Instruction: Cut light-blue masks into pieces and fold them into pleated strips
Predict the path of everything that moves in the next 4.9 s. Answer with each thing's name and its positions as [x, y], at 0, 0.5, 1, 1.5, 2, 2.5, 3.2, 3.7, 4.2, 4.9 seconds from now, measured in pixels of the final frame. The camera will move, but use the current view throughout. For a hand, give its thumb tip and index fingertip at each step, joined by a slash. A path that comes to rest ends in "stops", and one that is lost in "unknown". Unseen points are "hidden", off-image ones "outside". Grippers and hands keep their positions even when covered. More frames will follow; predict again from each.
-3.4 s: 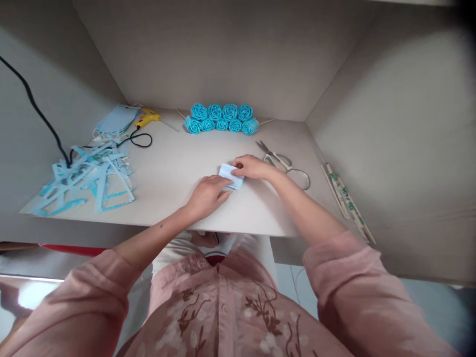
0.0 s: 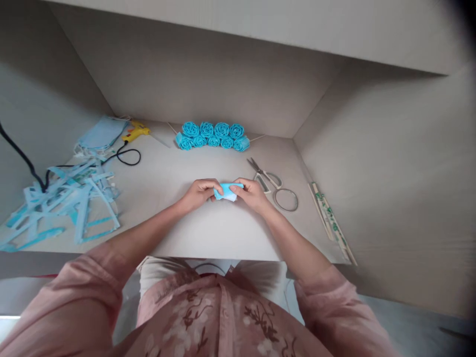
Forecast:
stack of cut light-blue mask pieces: [228, 191] [224, 180] [224, 189] [220, 184] [226, 195] [223, 198] [229, 189] [228, 191] [222, 194] [229, 191]
left hand: [221, 191]/[221, 196] [222, 183]/[220, 169] [221, 183]/[218, 179] [217, 178]/[212, 167] [224, 189]/[223, 175] [225, 192]/[225, 175] [222, 193]/[223, 171] [221, 193]/[224, 173] [223, 190]/[220, 168] [227, 192]/[220, 170]
right hand: [229, 187]/[232, 192] [238, 181]/[227, 179] [226, 190]/[226, 175] [227, 189]/[225, 175] [229, 188]/[227, 178] [226, 192]/[224, 177] [232, 191]/[228, 171] [230, 194]/[225, 173] [227, 193]/[228, 170] [235, 183]/[236, 168]

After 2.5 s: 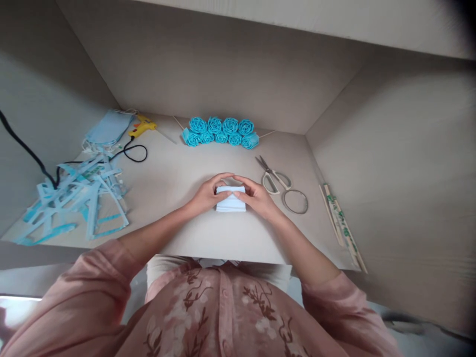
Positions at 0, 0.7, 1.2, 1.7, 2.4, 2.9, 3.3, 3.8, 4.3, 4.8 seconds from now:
stack of cut light-blue mask pieces: [231, 199] [236, 190] [235, 192] [230, 195] [236, 192] [236, 190] [236, 198] [235, 200] stops
left hand: [232, 193]/[233, 175] [230, 194]/[230, 171] [229, 193]/[231, 173] [231, 191]/[228, 168] [235, 194]/[228, 169] [232, 187]/[225, 167] [232, 197]/[231, 177] [227, 197]/[230, 186] [236, 207]/[236, 208] [236, 207]/[233, 211]
right hand: [234, 193]/[231, 177] [239, 193]/[236, 171] [238, 195]/[233, 173] [235, 195]/[236, 169] [243, 184]/[244, 168] [243, 185]/[242, 170] [241, 191]/[237, 179] [241, 194]/[236, 182] stops

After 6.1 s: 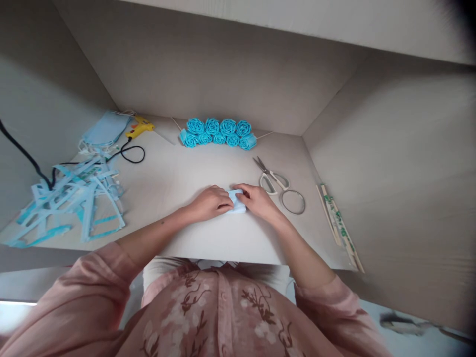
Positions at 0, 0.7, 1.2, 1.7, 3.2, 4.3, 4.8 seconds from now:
stack of cut light-blue mask pieces: [236, 201] [229, 203] [230, 196] [233, 193] [230, 196] [232, 195] [237, 187]
left hand: [233, 207]/[231, 211] [230, 195]/[231, 181] [229, 192]/[229, 191] [226, 193]/[229, 189] [229, 193]/[230, 191] [231, 199]/[232, 177] [223, 182]/[225, 179]
right hand: [238, 195]/[231, 189] [234, 196]/[231, 174] [233, 197]/[233, 170] [235, 194]/[230, 184] [232, 198]/[230, 178] [238, 188]/[235, 186] [242, 185]/[245, 187]

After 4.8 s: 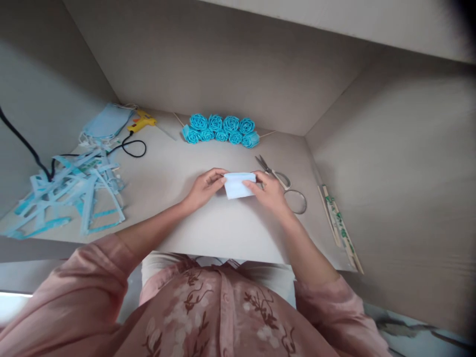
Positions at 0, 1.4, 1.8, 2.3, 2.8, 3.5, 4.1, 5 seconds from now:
stack of cut light-blue mask pieces: [239, 184] [225, 172] [226, 172] [225, 174] [224, 175] [225, 171] [224, 171] [223, 176]
left hand: [225, 179]/[227, 176] [219, 171]/[220, 169] [218, 173]/[222, 169] [220, 174]/[222, 172] [221, 176]/[222, 172] [219, 174]/[221, 166] [222, 176]/[222, 160] [222, 174]/[220, 172]
right hand: [245, 182]/[247, 184] [230, 173]/[229, 170] [231, 172]/[229, 169] [226, 175]/[225, 166] [226, 177]/[222, 165] [228, 176]/[223, 163] [227, 175]/[224, 162] [230, 169]/[229, 171]

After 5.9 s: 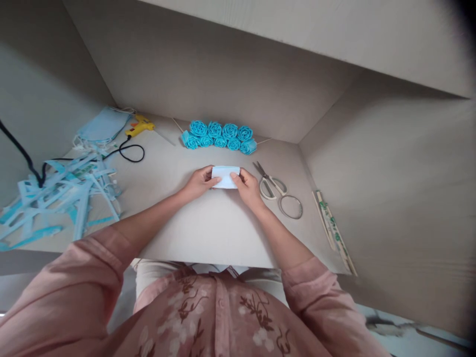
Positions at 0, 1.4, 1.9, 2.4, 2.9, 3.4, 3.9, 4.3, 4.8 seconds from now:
left hand: [224, 180]/[219, 176] [224, 183]/[220, 183] [218, 169]/[221, 167] [225, 186]/[225, 176] [222, 176]/[217, 176] [220, 174]/[217, 173] [221, 174]/[216, 174] [226, 184]/[223, 167] [225, 185]/[220, 160]
right hand: [232, 174]/[235, 181] [234, 173]/[235, 178] [235, 175]/[233, 166] [228, 179]/[229, 177] [226, 179]/[226, 178] [226, 178]/[225, 179] [229, 175]/[227, 169] [234, 173]/[234, 177] [235, 171]/[238, 179]

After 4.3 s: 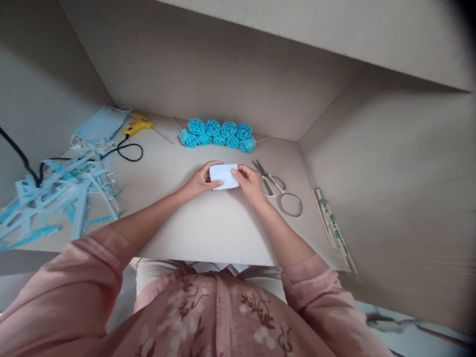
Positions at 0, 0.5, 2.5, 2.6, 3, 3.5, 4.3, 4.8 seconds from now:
stack of cut light-blue mask pieces: [224, 177] [226, 176] [230, 179] [229, 179] [225, 192] hidden hidden hidden
stack of light-blue face masks with ear loops: [100, 125] [100, 125] [95, 86] [90, 80] [155, 129] [224, 176] [215, 201] [216, 236]
left hand: [224, 182]/[221, 165] [223, 183]/[219, 158] [92, 98]/[90, 99] [98, 94]/[100, 96] [161, 143]/[160, 143] [212, 186]/[202, 153] [218, 185]/[213, 182] [223, 209]/[223, 196]
right hand: [232, 170]/[233, 175] [234, 169]/[237, 177] [236, 171]/[233, 165] [235, 171]/[230, 165] [214, 173]/[210, 158] [225, 178]/[224, 170] [218, 189]/[217, 179] [236, 175]/[237, 175]

